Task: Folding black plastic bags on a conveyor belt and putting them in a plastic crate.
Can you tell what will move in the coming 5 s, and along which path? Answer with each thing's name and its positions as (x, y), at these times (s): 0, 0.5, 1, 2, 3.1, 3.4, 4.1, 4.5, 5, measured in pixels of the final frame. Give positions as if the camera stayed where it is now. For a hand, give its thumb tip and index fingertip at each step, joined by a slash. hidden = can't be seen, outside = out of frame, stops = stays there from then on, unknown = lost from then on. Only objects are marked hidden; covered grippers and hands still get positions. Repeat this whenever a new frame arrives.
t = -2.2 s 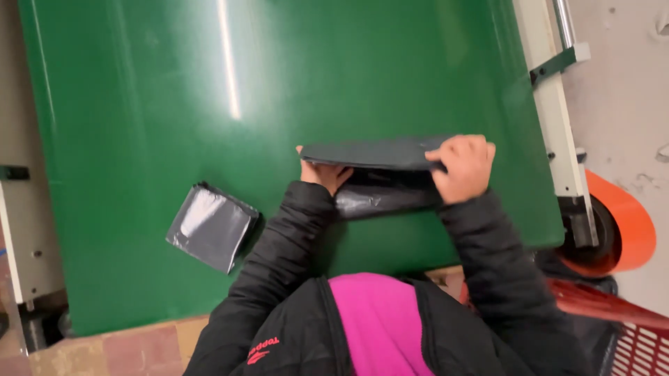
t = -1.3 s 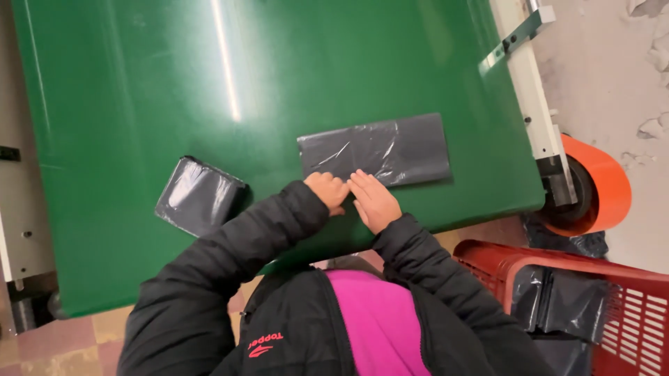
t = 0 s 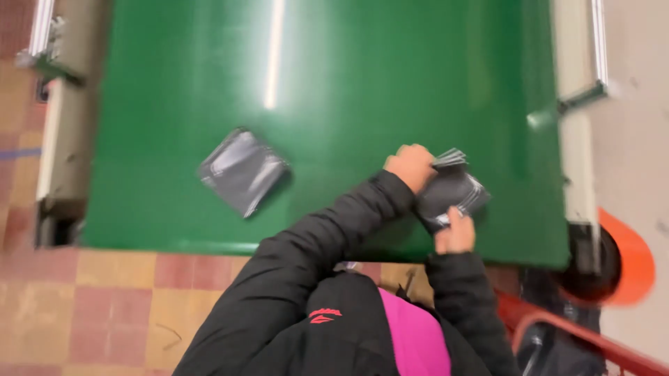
black plastic bag: (244, 172) (254, 188) (265, 204) hidden hidden hidden hidden hidden hidden
black plastic bag: (452, 190) (288, 163) (281, 187) outside hidden hidden hidden hidden hidden
black plastic bag: hidden hidden hidden hidden (175, 29) (175, 29) (173, 136) (199, 119) (195, 112)
left hand: (435, 172)/(425, 168) (228, 149)/(221, 142) (247, 174)/(234, 159) (482, 363)/(504, 357) (264, 290)/(257, 256) (221, 284)/(208, 242) (134, 247)/(146, 233) (137, 108)/(140, 116) (142, 91)/(125, 80)
right hand: (454, 217)/(450, 217) (280, 188)/(295, 166) (268, 207)/(303, 170) outside (280, 290)/(293, 256) (252, 280)/(252, 239) (259, 248)/(249, 228) (240, 74)/(250, 66) (247, 76)/(253, 62)

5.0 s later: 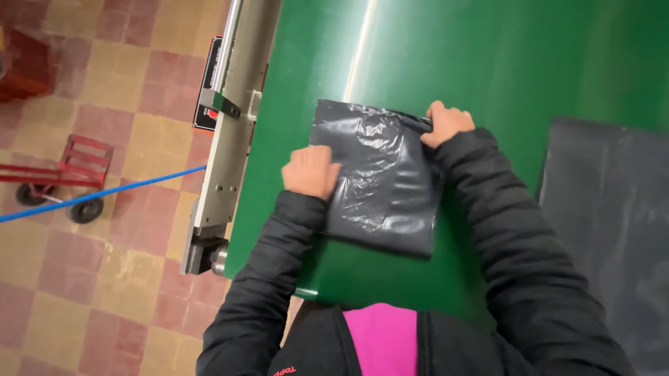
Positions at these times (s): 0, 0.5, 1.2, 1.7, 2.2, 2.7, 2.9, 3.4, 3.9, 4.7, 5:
black plastic bag: (378, 178) (374, 203) (400, 230) (429, 224) (412, 214) stops
black plastic bag: (612, 225) (612, 225) (612, 225) (612, 225) (612, 225) (623, 243) (623, 233) (581, 178) (598, 188) (627, 201) (629, 215)
left hand: (339, 166)/(327, 157) (301, 149)/(341, 150) (346, 261)/(345, 256) (410, 226)/(398, 215) (502, 346)/(543, 327) (615, 361)/(650, 365) (644, 321)/(659, 321) (577, 145)/(559, 136) (655, 202)/(640, 184) (593, 242)/(604, 235) (632, 274)/(619, 265)
right hand: (425, 132)/(432, 116) (429, 210)/(426, 208) (390, 291)/(384, 265) (446, 261)/(433, 243) (529, 330)/(497, 311) (627, 364)/(627, 347) outside outside outside outside (613, 276)/(614, 259)

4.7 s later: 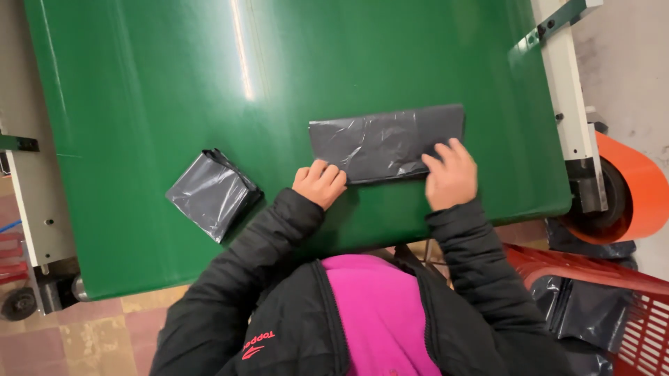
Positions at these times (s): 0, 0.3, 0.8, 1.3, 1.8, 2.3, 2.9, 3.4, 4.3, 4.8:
black plastic bag: (387, 144) (395, 159) (400, 170) (368, 192) (154, 211) (159, 223) outside (454, 373) outside outside
left hand: (341, 186)/(338, 176) (373, 207)/(376, 203) (384, 150)/(370, 142) (343, 191)/(340, 176) (125, 193)/(113, 180) (168, 189)/(155, 177) outside (452, 357)/(467, 341) outside/(473, 375) (225, 347)/(201, 337)
right hand: (431, 169)/(426, 159) (369, 214)/(359, 197) (409, 184)/(404, 173) (399, 198)/(405, 204) (195, 217)/(206, 197) (173, 236)/(196, 203) outside (433, 352)/(440, 342) (428, 374)/outside (248, 354)/(261, 342)

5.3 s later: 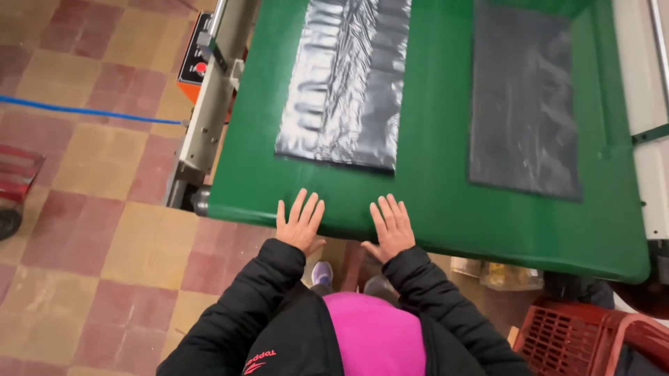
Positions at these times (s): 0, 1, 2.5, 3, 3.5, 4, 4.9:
black plastic bag: (345, 78) (354, 133) (360, 151) (359, 178) (359, 186) (382, 171) (382, 171)
black plastic bag: (525, 99) (525, 99) (525, 99) (525, 99) (525, 99) (578, 191) (557, 160)
left hand: (322, 243)/(321, 203) (302, 122)/(297, 126) (312, 165)/(315, 154) (339, 148)/(327, 156) (387, 175)/(369, 159) (517, 264)/(533, 266) (495, 141)/(483, 138)
right hand: (365, 244)/(373, 205) (392, 96)/(397, 94) (364, 171)/(359, 148) (374, 191)/(369, 182) (415, 279)/(399, 281) (516, 314)/(506, 295) (570, 140)/(585, 121)

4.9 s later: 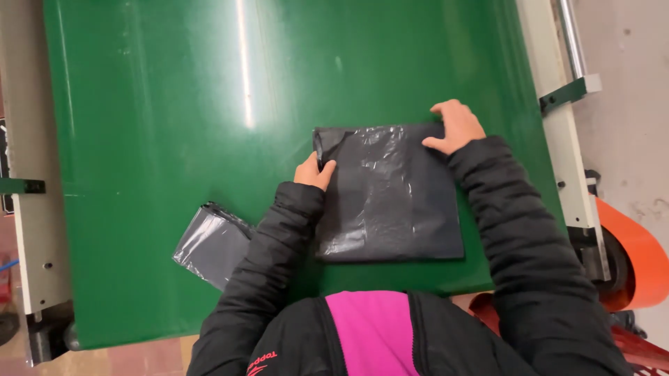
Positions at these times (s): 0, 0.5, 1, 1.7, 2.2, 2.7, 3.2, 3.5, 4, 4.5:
black plastic bag: (387, 193) (385, 191) (391, 230) (404, 236) (402, 269) (192, 261) (204, 288) outside outside (503, 353)
left hand: (333, 162)/(323, 157) (310, 167)/(349, 161) (346, 266)/(339, 245) (381, 219)/(374, 213) (365, 256)/(364, 249) (174, 245)/(162, 232) (194, 256)/(182, 246) outside/(258, 375) outside (490, 337)/(522, 342)
right hand: (425, 135)/(437, 105) (431, 155)/(431, 151) (432, 246)/(426, 236) (419, 255)/(412, 250) (407, 276)/(416, 268) (213, 273)/(221, 247) (220, 293)/(243, 255) outside outside (494, 363)/(504, 353)

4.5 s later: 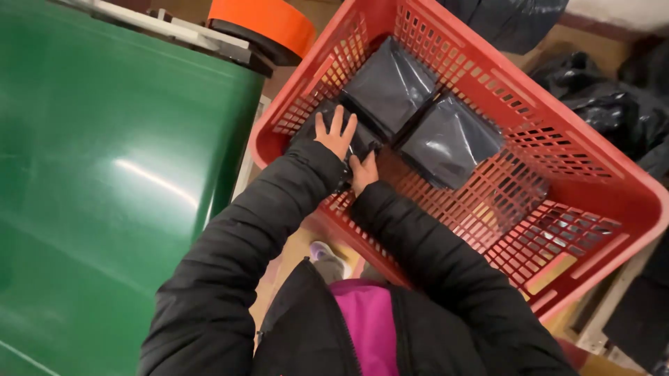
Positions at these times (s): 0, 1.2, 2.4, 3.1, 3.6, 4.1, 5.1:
black plastic bag: (337, 144) (228, 211) hidden hidden hidden hidden hidden
left hand: (337, 143)/(353, 116) (208, 324)/(187, 293) outside outside outside outside/(36, 375) (64, 356)/(91, 358)
right hand: (354, 154)/(363, 137) (234, 252)/(257, 243) outside outside (31, 307)/(18, 295) outside (122, 343)/(115, 340)

